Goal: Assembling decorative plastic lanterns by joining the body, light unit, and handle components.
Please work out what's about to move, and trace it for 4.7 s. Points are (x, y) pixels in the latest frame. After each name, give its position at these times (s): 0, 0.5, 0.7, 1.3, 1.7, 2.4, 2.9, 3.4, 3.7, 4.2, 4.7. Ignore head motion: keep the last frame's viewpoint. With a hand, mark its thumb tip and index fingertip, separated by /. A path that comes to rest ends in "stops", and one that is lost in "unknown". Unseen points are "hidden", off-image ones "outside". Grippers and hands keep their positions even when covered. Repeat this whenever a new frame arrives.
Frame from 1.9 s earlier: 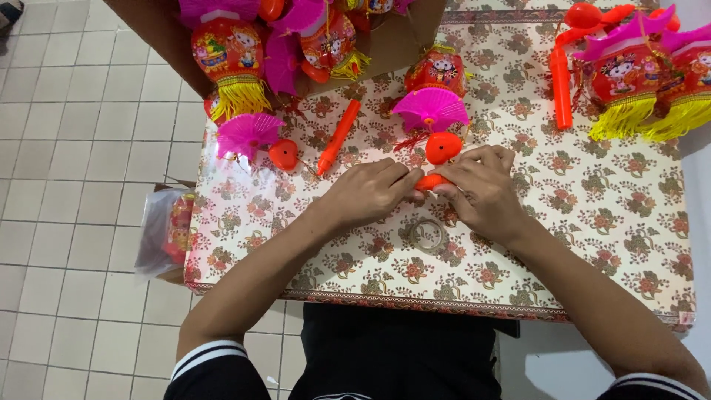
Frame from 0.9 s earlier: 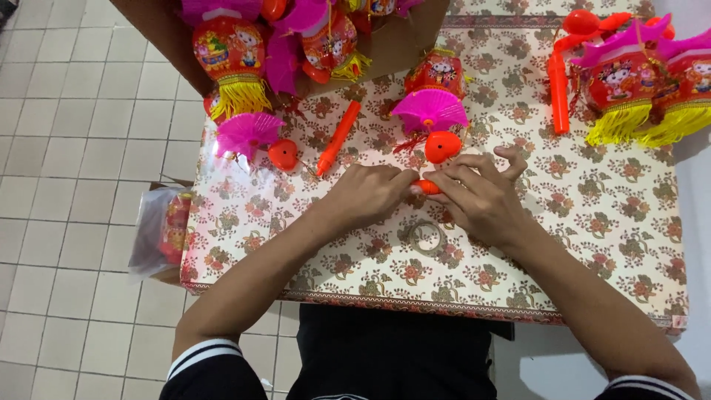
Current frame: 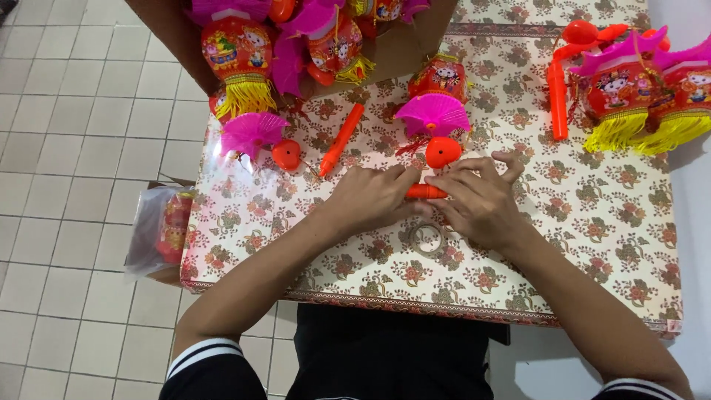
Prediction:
orange plastic lantern handle: (413, 192) (416, 187) (414, 188) (412, 192) (412, 195) (414, 195) (394, 191) (402, 191) (392, 168) (397, 178) (393, 188)
blue and white battery: hidden hidden hidden hidden hidden hidden hidden hidden (472, 160) (431, 232) (427, 235)
left hand: (429, 210)/(412, 183) (421, 194)/(412, 180) (426, 202)/(417, 180) (425, 208)/(419, 184) (413, 192)/(412, 192) (424, 202)/(428, 209) (412, 175)/(423, 177) (425, 202)/(423, 184) (419, 178)/(415, 161) (418, 187)/(421, 169) (428, 208)/(434, 188)
right hand: (429, 197)/(430, 182) (435, 193)/(439, 182) (433, 194)/(437, 184) (431, 197)/(433, 186) (430, 197)/(432, 188) (432, 205)/(432, 193) (436, 193)/(437, 187) (431, 198)/(432, 184) (491, 160)/(486, 156) (435, 230)/(433, 218) (426, 211)/(437, 198)

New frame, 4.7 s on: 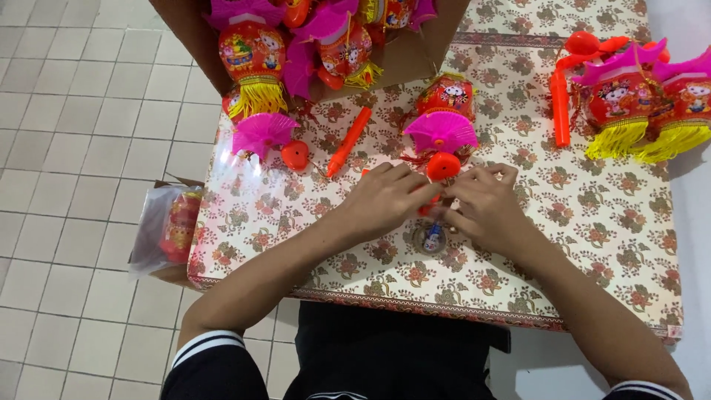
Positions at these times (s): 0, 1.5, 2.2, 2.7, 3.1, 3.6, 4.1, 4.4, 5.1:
orange plastic lantern handle: (400, 189) (417, 181) (417, 196) (426, 180) (421, 187) (427, 187) (426, 188) (428, 184) (422, 182)
left hand: (433, 209)/(440, 189) (437, 197)/(429, 166) (430, 211)/(423, 203) (437, 191)/(445, 170) (431, 201)/(434, 183) (434, 198)/(435, 179) (433, 202)/(428, 181) (431, 193)/(432, 178) (428, 190)/(418, 176)
right hand: (431, 212)/(442, 200) (466, 229)/(457, 216) (446, 213)/(450, 196) (453, 192)/(457, 176) (450, 194)/(450, 182) (450, 194)/(456, 184) (453, 194)/(457, 182) (456, 189)/(459, 179) (453, 186)/(456, 174)

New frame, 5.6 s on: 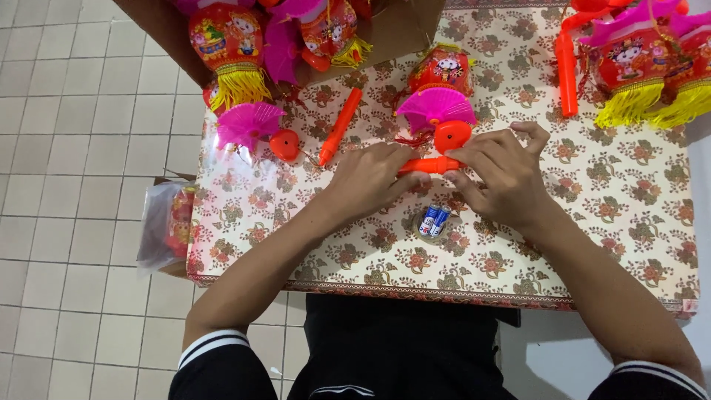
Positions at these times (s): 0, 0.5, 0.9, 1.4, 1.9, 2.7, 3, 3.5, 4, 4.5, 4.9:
red toy lantern with pink roof: (439, 90) (439, 90) (439, 90) (439, 90) (445, 93) (463, 126) (452, 144) (444, 155) (443, 142) (433, 123) (447, 140)
orange plastic lantern handle: (416, 167) (416, 165) (419, 166) (423, 176) (409, 139) (384, 119) (392, 128) (389, 124) (385, 128) (372, 128) (392, 144)
left hand: (422, 179)/(414, 163) (417, 169)/(415, 158) (420, 175)/(411, 165) (427, 173)/(410, 174) (408, 153)/(403, 126) (404, 148)/(401, 121) (431, 174)/(410, 147) (426, 160)/(402, 169) (408, 145)/(392, 167) (397, 144)/(397, 144) (415, 157)/(413, 161)
right hand: (447, 168)/(452, 154) (446, 166)/(452, 153) (446, 166)/(451, 151) (445, 175)/(447, 176) (500, 156)/(484, 125) (448, 162)/(475, 108) (443, 168)/(466, 124) (438, 168)/(461, 123) (457, 177)/(476, 96) (483, 151)/(466, 146) (456, 159)/(460, 169)

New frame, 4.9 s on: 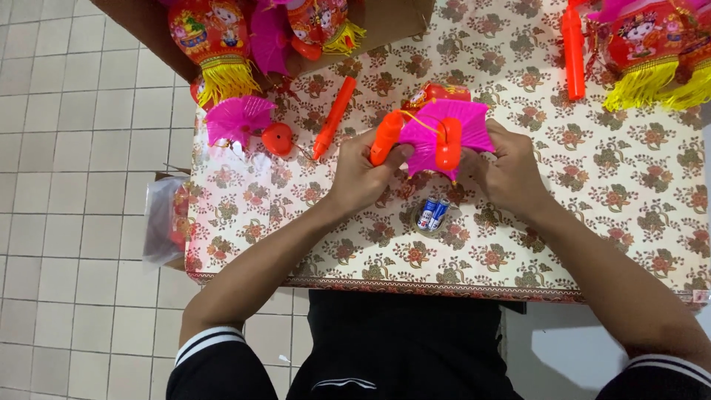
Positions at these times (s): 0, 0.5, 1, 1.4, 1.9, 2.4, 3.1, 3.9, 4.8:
red toy lantern with pink roof: (442, 131) (434, 133) (433, 145) (433, 146) (429, 153) (430, 156) (432, 176) (439, 172) (422, 167)
orange plastic lantern handle: (384, 138) (374, 127) (385, 131) (397, 148) (407, 158) (398, 148) (416, 181) (426, 189) (364, 131)
left hand: (409, 151)/(407, 155) (392, 137)/(392, 150) (401, 146)/(394, 165) (410, 158)/(406, 156) (408, 165)/(411, 154) (405, 158)/(405, 159) (421, 189)/(428, 174) (422, 192)/(429, 169) (397, 138)/(395, 155)
right hand: (451, 152)/(457, 161) (459, 159)/(464, 152) (449, 154)/(465, 173) (451, 153)/(462, 164) (449, 157)/(468, 158) (453, 149)/(458, 164) (432, 184)/(435, 161) (448, 172)/(459, 167) (469, 153)/(472, 163)

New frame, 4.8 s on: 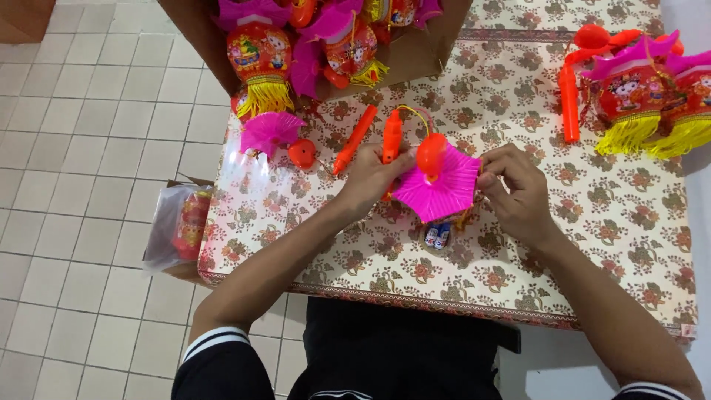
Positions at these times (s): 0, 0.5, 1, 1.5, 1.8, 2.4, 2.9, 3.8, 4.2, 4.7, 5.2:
red toy lantern with pink roof: (437, 186) (423, 161) (415, 149) (418, 142) (441, 149) (438, 147) (427, 132) (434, 128) (429, 124) (445, 132) (442, 119)
orange plastic lantern handle: (391, 147) (371, 131) (361, 124) (360, 128) (379, 140) (380, 138) (369, 132) (376, 136) (373, 138) (383, 149) (377, 146)
left hand: (420, 154)/(416, 170) (398, 134)/(397, 149) (387, 119)/(393, 130) (383, 122)/(390, 126) (409, 139)/(408, 139) (402, 137)/(403, 134) (396, 124)/(395, 123) (406, 138)/(399, 131) (404, 136)/(394, 131) (418, 157)/(409, 147) (404, 145)/(400, 144)
right hand: (481, 175)/(482, 186) (468, 173)/(475, 162) (476, 158)/(473, 165) (474, 168)/(477, 148) (463, 178)/(476, 166) (468, 175)/(473, 167) (468, 168)/(468, 173) (460, 179)/(473, 180) (459, 178)/(467, 172) (438, 198)/(454, 206) (455, 194)/(493, 135)

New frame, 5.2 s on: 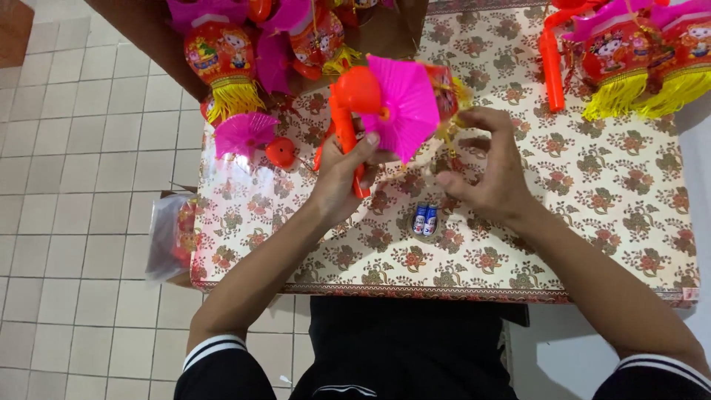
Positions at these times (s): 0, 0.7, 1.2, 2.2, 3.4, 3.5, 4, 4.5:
red toy lantern with pink roof: (411, 106) (425, 141) (436, 136) (520, 87) (543, 62) stops
orange plastic lantern handle: (348, 141) (363, 140) (361, 120) (462, 94) (490, 72) stops
orange plastic lantern handle: (323, 150) (323, 150) (323, 150) (323, 150) (340, 129) (331, 130) (406, 158) (445, 127)
red toy lantern with pink roof: (241, 128) (241, 128) (241, 128) (241, 128) (241, 128) (241, 128) (260, 137) (302, 128)
left hand: (375, 137)/(373, 136) (365, 124)/(386, 140) (373, 122)/(375, 111) (480, 99)/(475, 90) (355, 134)/(358, 111) (339, 144)/(328, 127) (388, 164)/(395, 153) (363, 149)/(331, 111)
right hand: (433, 182)/(467, 116) (428, 197)/(454, 121) (435, 167)/(463, 115) (513, 101)/(555, 61) (450, 138)/(459, 113) (436, 146)/(439, 124) (409, 165)/(408, 147) (459, 133)/(456, 121)

